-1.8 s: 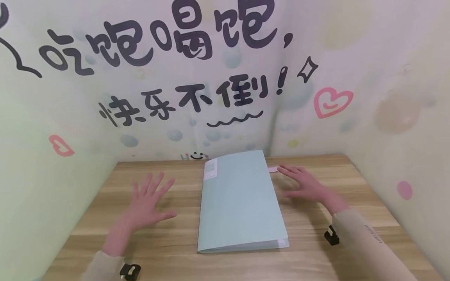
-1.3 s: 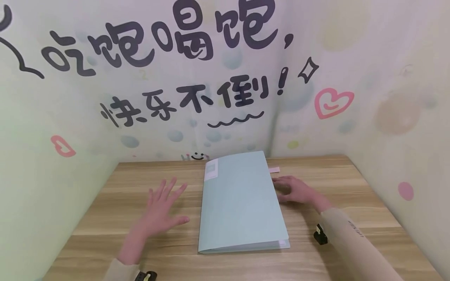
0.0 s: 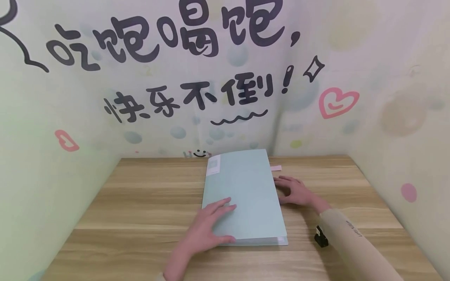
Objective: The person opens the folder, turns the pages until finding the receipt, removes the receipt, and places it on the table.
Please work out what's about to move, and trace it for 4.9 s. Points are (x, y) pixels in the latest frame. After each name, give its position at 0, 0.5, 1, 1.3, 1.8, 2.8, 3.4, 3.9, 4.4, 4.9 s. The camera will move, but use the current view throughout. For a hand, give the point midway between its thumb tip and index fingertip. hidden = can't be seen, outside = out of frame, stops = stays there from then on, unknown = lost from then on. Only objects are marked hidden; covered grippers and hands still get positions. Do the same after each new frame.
light blue folder: (241, 199) (241, 200) (239, 196) (235, 195) (221, 196) (205, 197) stops
left hand: (235, 222) (245, 230) (235, 226) (226, 222) (204, 217) (149, 209) (125, 211) (120, 216) (123, 219) (128, 226)

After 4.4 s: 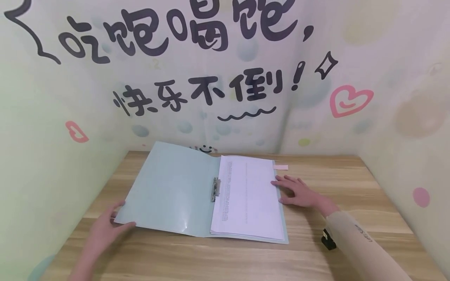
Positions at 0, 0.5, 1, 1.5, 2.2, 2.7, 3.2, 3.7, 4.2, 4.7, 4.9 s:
left hand: (129, 212) (134, 219) (143, 212) (151, 211) stops
right hand: (275, 191) (275, 190) (275, 190) (275, 190) (273, 167) (269, 167) (269, 169) (269, 169) (269, 168) (268, 166) (268, 164)

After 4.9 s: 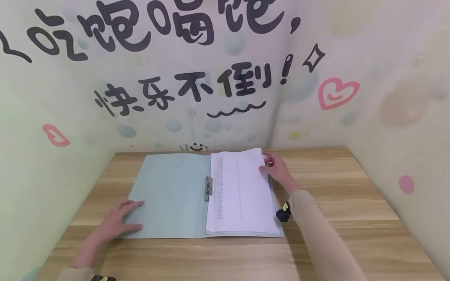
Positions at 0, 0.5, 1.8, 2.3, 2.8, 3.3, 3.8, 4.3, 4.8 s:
white printed sheet: (240, 191) (241, 192) (242, 184) (234, 181) (216, 181) (196, 186) (185, 188) (180, 192) (182, 195)
right hand: (260, 159) (261, 162) (252, 143) (238, 133) (214, 130) (187, 137) (177, 149) (171, 166) (171, 173)

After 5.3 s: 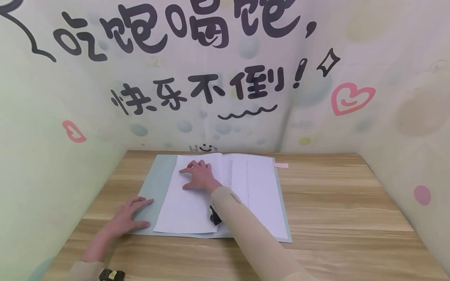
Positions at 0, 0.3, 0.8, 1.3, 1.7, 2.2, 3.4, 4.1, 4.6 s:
left hand: (152, 213) (151, 213) (163, 209) (165, 219) (162, 221) stops
right hand: (181, 179) (182, 182) (181, 181) (182, 181) (182, 181) (184, 180) (259, 146) (270, 164) (271, 167)

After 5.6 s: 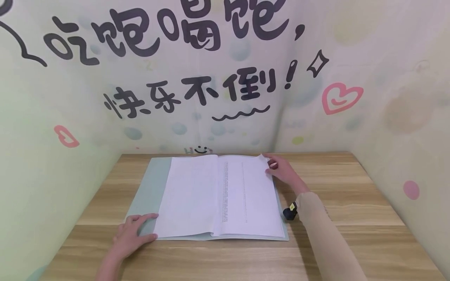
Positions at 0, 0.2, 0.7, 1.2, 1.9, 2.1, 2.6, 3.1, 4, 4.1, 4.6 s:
white printed sheet: (246, 196) (246, 195) (247, 193) (247, 192) (247, 189) (247, 188) (241, 186) (231, 184) (210, 183) (205, 184) (191, 190)
right hand: (263, 162) (264, 160) (265, 157) (264, 160) (264, 151) (262, 148) (255, 142) (240, 134) (203, 131) (198, 132) (180, 145)

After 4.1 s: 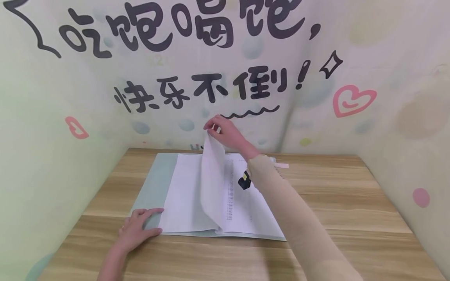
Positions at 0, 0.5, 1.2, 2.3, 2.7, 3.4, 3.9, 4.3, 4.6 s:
white printed sheet: (213, 182) (198, 187) (191, 191) (193, 195) stops
right hand: (206, 130) (187, 142) (179, 162) (180, 174) (180, 177) (182, 181) unknown

